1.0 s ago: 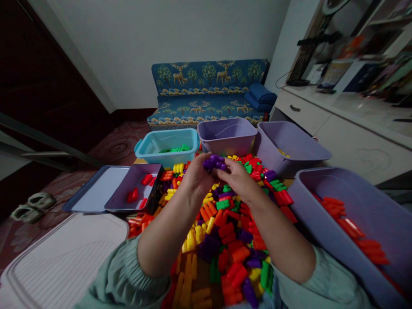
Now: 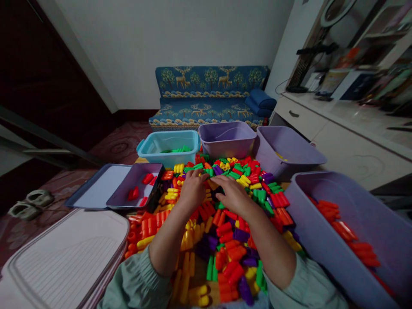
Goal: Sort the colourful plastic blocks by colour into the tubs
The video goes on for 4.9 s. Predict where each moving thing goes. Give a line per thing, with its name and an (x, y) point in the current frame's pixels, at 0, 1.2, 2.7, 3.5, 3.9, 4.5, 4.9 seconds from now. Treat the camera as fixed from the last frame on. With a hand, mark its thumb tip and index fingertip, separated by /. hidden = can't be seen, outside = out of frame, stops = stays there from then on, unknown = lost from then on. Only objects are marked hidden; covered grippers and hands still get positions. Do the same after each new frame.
bunch of yellow blocks: hidden (206, 196) (207, 183) (211, 181) (210, 182) stops
left hand: (202, 184)/(210, 176) (199, 187)/(200, 182) (203, 183)/(208, 180) (206, 187)/(210, 179) (206, 189)/(208, 179) (200, 182)/(200, 177) (202, 184)/(201, 178)
right hand: (218, 193)/(209, 178) (210, 200)/(212, 195) (204, 193)/(209, 190) (206, 187)/(213, 176) (205, 189)/(208, 179) (205, 193)/(206, 177) (208, 192)/(207, 183)

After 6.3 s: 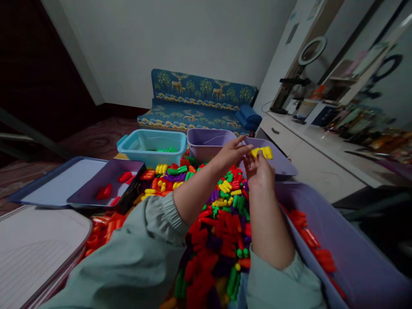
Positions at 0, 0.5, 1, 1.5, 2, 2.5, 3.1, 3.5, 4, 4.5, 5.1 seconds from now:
bunch of yellow blocks: (262, 153) (257, 163) stops
bunch of green blocks: hidden (201, 186) (201, 186) (196, 193) (195, 192) (198, 183) (195, 201) (193, 200) (189, 198) (186, 186) (172, 182)
left hand: (257, 146)/(248, 136) (191, 188)/(195, 179) (195, 194)/(196, 180) (189, 201)/(194, 185) (187, 199)/(198, 185) (189, 189)/(194, 183) (195, 215)/(192, 206) (191, 209)/(192, 200) (183, 171)/(196, 175) (176, 172)/(191, 176) (171, 174)/(177, 170)
right hand: (259, 151)/(258, 153) (218, 180)/(218, 175) (205, 198)/(202, 181) (200, 203)/(199, 184) (204, 198)/(195, 183) (201, 189)/(202, 179) (200, 199)/(200, 191) (203, 198)/(203, 195) (200, 183)/(201, 183) (194, 186)/(190, 182) (180, 216)/(174, 206)

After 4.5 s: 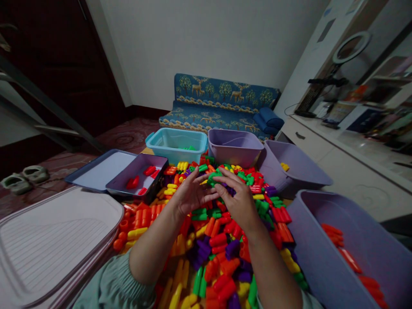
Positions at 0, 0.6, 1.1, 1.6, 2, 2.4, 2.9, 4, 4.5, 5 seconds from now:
bunch of green blocks: (212, 182) (198, 178) (206, 195) (209, 190) (211, 187) (215, 184) (238, 173) (202, 170) hidden hidden
left hand: (200, 169)/(214, 174) (194, 170)/(200, 168) (209, 172)/(219, 181) (216, 182)/(219, 181) (213, 183)/(217, 175) (215, 186)/(215, 179) (197, 162)/(215, 168) (202, 161)/(204, 154) unknown
right hand: (219, 183)/(214, 179) (202, 212)/(196, 201) (212, 190)/(211, 178) (214, 190)/(210, 178) (214, 191)/(212, 177) (215, 192)/(214, 181) (237, 184)/(240, 169) (202, 176)/(200, 159) (191, 157)/(194, 142) (226, 195)/(222, 186)

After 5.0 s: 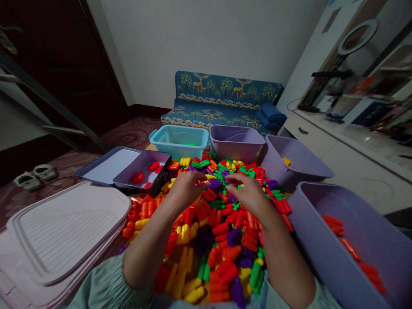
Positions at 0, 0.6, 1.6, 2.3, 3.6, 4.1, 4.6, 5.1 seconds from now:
bunch of purple blocks: (215, 185) (215, 185) (221, 178) (220, 174) (238, 123) hidden hidden hidden
left hand: (204, 185)/(208, 182) (194, 192)/(194, 188) (214, 183)/(221, 170) (218, 178)/(215, 163) (239, 128)/(239, 128) (213, 187)/(216, 181) (200, 197)/(213, 188) (201, 192)/(209, 188)
right hand: (228, 187)/(224, 179) (232, 200)/(226, 186) (224, 188)/(223, 170) (219, 181)/(222, 169) (234, 130)/(236, 130) (227, 183)/(225, 177) (221, 206)/(220, 190) (216, 201)/(216, 189)

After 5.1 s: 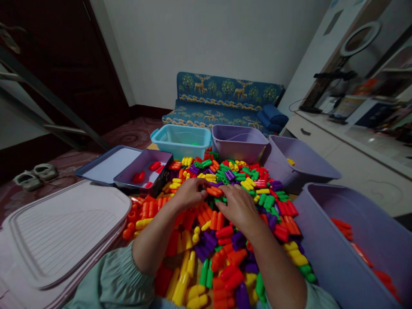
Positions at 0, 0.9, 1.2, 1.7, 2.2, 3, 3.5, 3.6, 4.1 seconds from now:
bunch of green blocks: hidden hidden hidden hidden hidden (240, 185) (235, 188) (234, 188) (229, 192)
left hand: (204, 193)/(211, 188) (203, 194)/(210, 187) (203, 195)/(210, 189) (202, 194)/(209, 187) (203, 194)/(210, 188) (204, 180)/(207, 175) (206, 185)/(211, 178) stops
right hand: (219, 202)/(219, 190) (218, 205)/(217, 189) (217, 204)/(217, 188) (217, 205)/(217, 190) (216, 204)/(216, 186) (239, 189)/(238, 184) (236, 191)/(234, 187) (234, 191)/(233, 189) (227, 195)/(226, 193)

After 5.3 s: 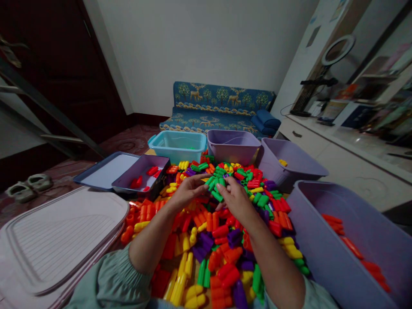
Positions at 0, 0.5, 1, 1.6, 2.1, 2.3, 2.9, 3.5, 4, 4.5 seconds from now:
bunch of green blocks: (215, 186) (216, 180) (213, 183) (210, 182) (212, 180) (204, 162) hidden hidden hidden hidden
bunch of red blocks: hidden hidden hidden hidden hidden hidden hidden (207, 217) (213, 194) (218, 192)
left hand: (211, 187)/(213, 175) (210, 182)/(211, 175) (212, 188)/(214, 177) (210, 186)/(211, 173) (212, 182)/(213, 173) (205, 165)/(205, 158) (199, 155)/(197, 146) (195, 224)/(205, 206) (205, 195)/(215, 186) (219, 189)/(221, 179)
right hand: (217, 185)/(218, 186) (219, 181)/(221, 179) (211, 192)/(211, 187) (213, 193)/(212, 188) (214, 182)/(216, 178) (205, 163)/(205, 159) (198, 161)/(197, 155) (216, 228)/(216, 209) (217, 200)/(215, 188) (220, 187)/(218, 181)

